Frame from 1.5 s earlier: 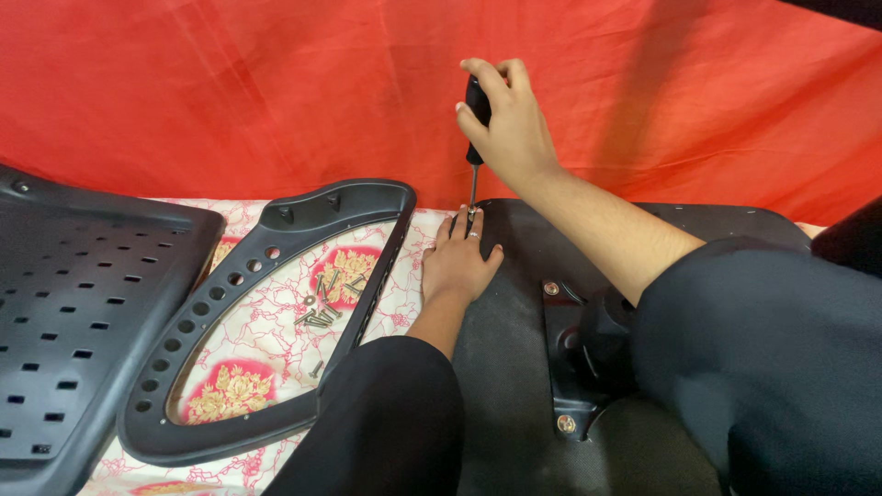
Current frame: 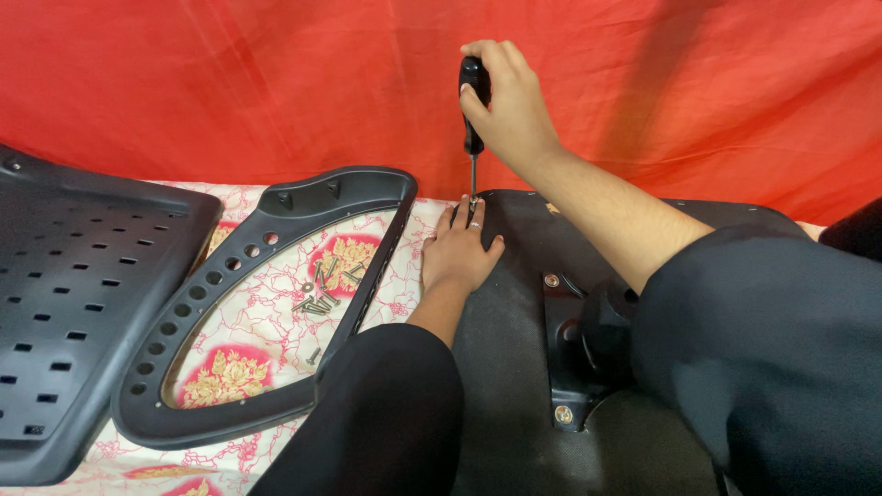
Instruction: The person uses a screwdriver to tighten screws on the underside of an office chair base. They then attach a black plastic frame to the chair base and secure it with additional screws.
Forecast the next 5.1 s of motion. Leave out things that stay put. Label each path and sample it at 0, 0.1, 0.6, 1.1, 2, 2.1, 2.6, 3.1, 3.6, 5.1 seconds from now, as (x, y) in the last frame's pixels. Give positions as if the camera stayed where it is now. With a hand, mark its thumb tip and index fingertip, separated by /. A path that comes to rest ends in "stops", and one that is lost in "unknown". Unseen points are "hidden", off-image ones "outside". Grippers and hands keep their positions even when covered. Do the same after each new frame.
right hand: (469, 90)/(468, 53) (466, 88)/(468, 45) (466, 90)/(469, 50) (467, 89)/(462, 46) (452, 93)/(463, 58) (463, 83)/(461, 43) (462, 89)/(463, 58) (452, 96)/(447, 61) (458, 86)/(481, 61) (452, 96)/(465, 63)

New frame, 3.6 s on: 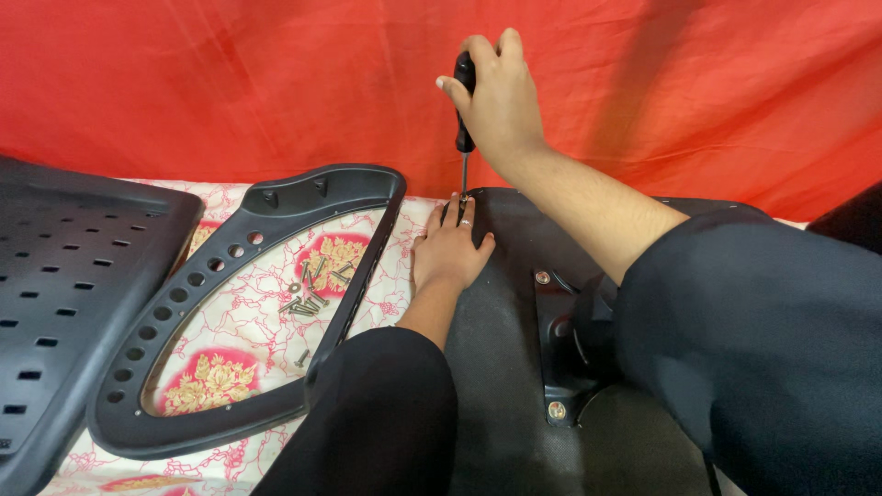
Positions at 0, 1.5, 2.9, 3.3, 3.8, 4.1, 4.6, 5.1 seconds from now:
right hand: (446, 83)/(469, 58) (440, 94)/(454, 60) (444, 83)/(438, 40) (429, 86)/(433, 49) (453, 89)/(456, 40) (449, 89)/(453, 46) (445, 89)/(453, 51) (448, 85)/(460, 56)

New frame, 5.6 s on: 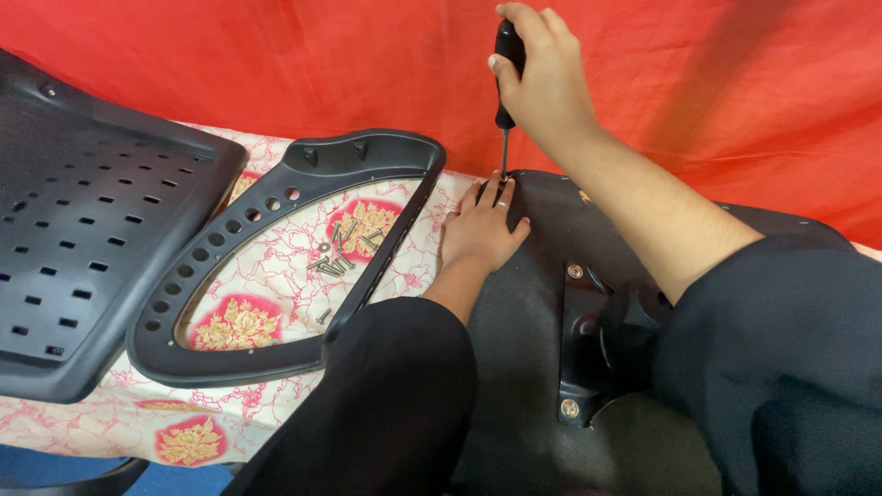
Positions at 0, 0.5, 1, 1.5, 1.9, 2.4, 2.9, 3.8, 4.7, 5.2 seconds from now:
black-handled screwdriver: (507, 99) (506, 100) (525, 93) (524, 95) (521, 97) (521, 93) (515, 96) (508, 95) (508, 99) (533, 98)
right hand: (498, 58)/(505, 11) (487, 61)/(496, 20) (520, 47)/(541, 10) (519, 44)/(555, 23) (512, 53)/(546, 31) (513, 51)/(535, 18) (509, 69)/(534, 38) (498, 62)/(524, 23) (495, 77)/(508, 23) (524, 64)/(567, 23)

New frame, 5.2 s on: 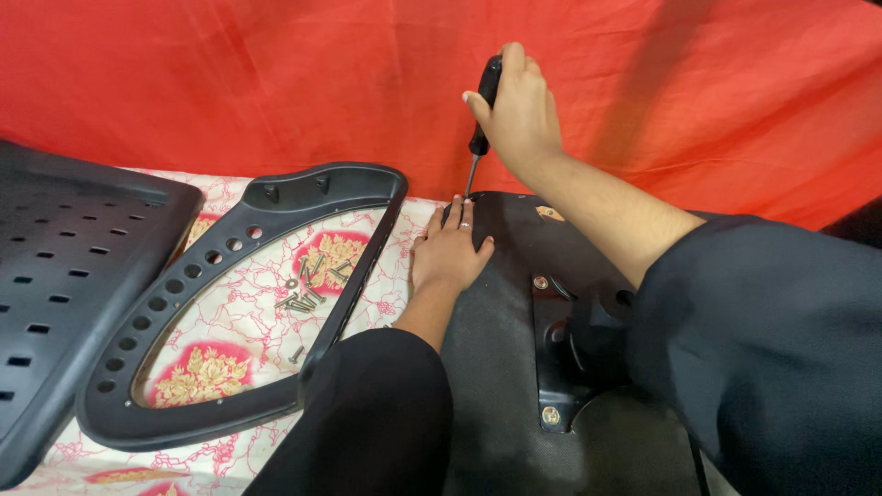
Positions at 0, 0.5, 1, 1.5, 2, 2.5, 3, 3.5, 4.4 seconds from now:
black-handled screwdriver: (482, 127) (474, 127) (477, 127) (471, 127) (481, 128) (477, 128) (482, 130) (541, 146) (546, 162)
left hand: (488, 242)/(465, 202) (488, 243)/(465, 203) (489, 242)/(467, 205) (489, 242)/(468, 206) (489, 241)/(468, 205) (489, 242)/(468, 206) (488, 242)/(468, 205) (475, 207)/(472, 194) (473, 208)/(470, 194)
right hand: (470, 98)/(505, 60) (460, 100)/(475, 62) (466, 93)/(498, 62) (458, 101)/(475, 66) (472, 97)/(504, 72) (460, 95)/(497, 76) (470, 89)/(505, 75) (532, 109)/(565, 86) (538, 135)/(569, 107)

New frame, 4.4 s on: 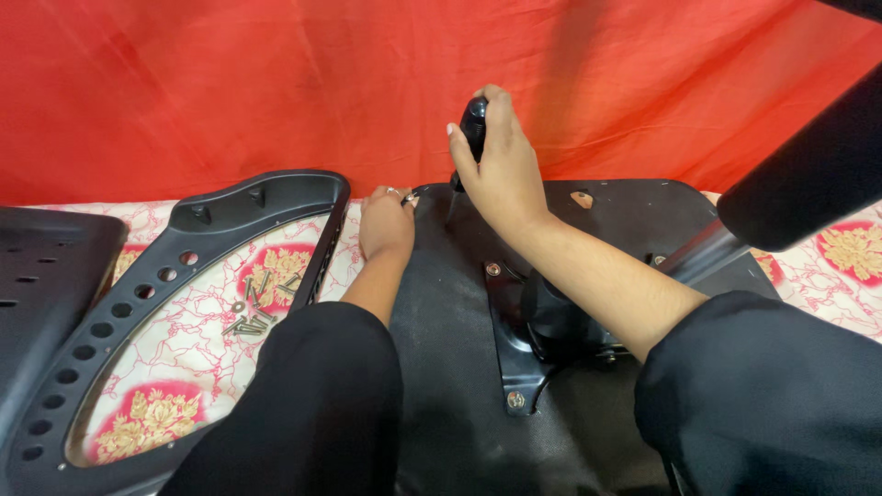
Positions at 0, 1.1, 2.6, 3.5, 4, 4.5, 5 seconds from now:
black-handled screwdriver: (466, 154) (466, 400) outside outside outside outside outside
left hand: (411, 205)/(406, 191) (409, 464)/(409, 428) outside/(420, 476) outside/(417, 477) (429, 479)/(423, 471) stops
right hand: (454, 128)/(481, 97) (466, 361)/(475, 307) outside/(461, 413) outside outside outside/(411, 495) outside

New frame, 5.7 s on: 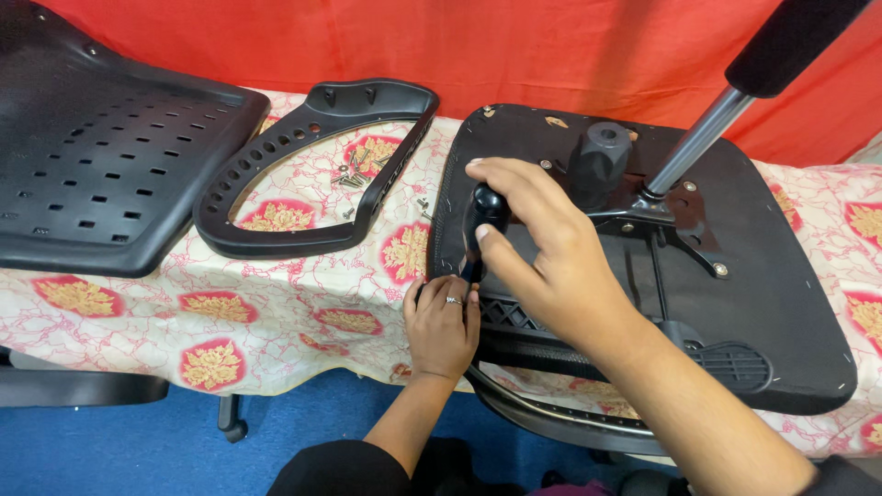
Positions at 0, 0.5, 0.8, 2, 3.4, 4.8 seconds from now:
black-handled screwdriver: (482, 234) (476, 238) (473, 234) (461, 239) (450, 239) (463, 239)
right hand: (488, 237)/(480, 177) (459, 234)/(464, 178) (469, 233)/(465, 172) (459, 243)/(449, 187) (446, 248)/(441, 192) (455, 251)/(459, 193)

